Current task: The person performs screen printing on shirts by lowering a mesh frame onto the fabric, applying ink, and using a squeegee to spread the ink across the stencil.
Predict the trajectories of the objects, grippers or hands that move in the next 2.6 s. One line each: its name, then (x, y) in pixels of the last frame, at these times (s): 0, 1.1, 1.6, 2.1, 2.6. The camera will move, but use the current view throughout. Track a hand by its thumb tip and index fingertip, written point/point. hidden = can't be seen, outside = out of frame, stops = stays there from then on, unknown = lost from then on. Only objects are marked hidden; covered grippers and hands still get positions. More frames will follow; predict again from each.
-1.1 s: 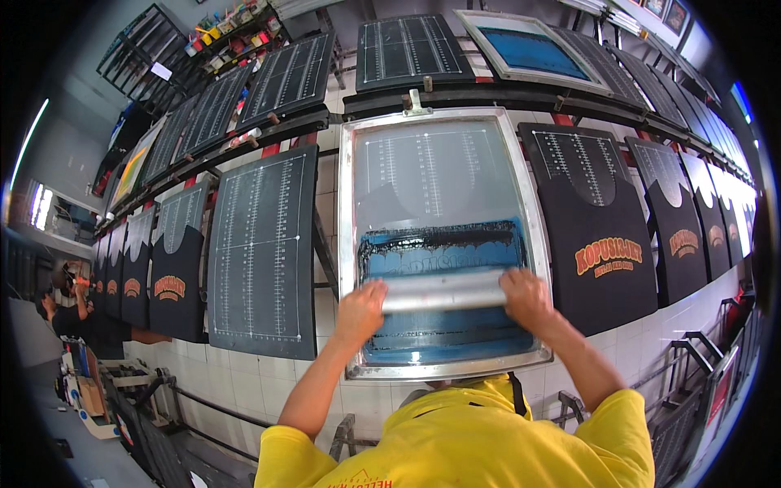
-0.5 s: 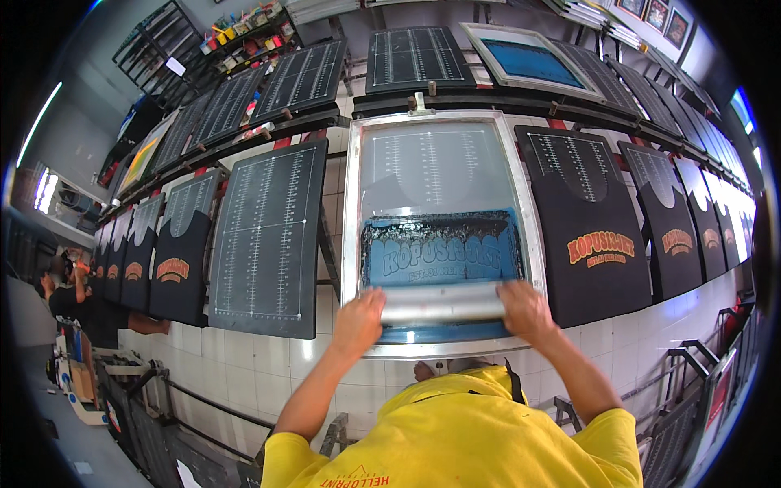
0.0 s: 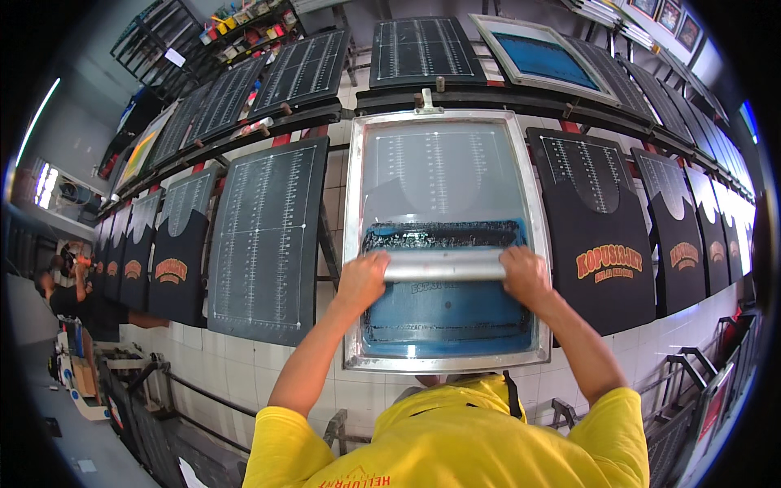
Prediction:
aluminum squeegee: (443, 265) (445, 342) (440, 337) (434, 342) (482, 358)
aluminum screen printing frame with blue stencil: (442, 235) (442, 235) (442, 232) (448, 227) (495, 229)
left hand: (375, 278)/(386, 260) (392, 365)/(393, 342) (345, 311)/(338, 302) (335, 304)/(335, 327) (363, 331)/(366, 351)
right hand: (510, 274)/(507, 264) (497, 369)/(506, 341) (542, 300)/(545, 286) (538, 294)/(540, 285) (580, 291)/(579, 278)

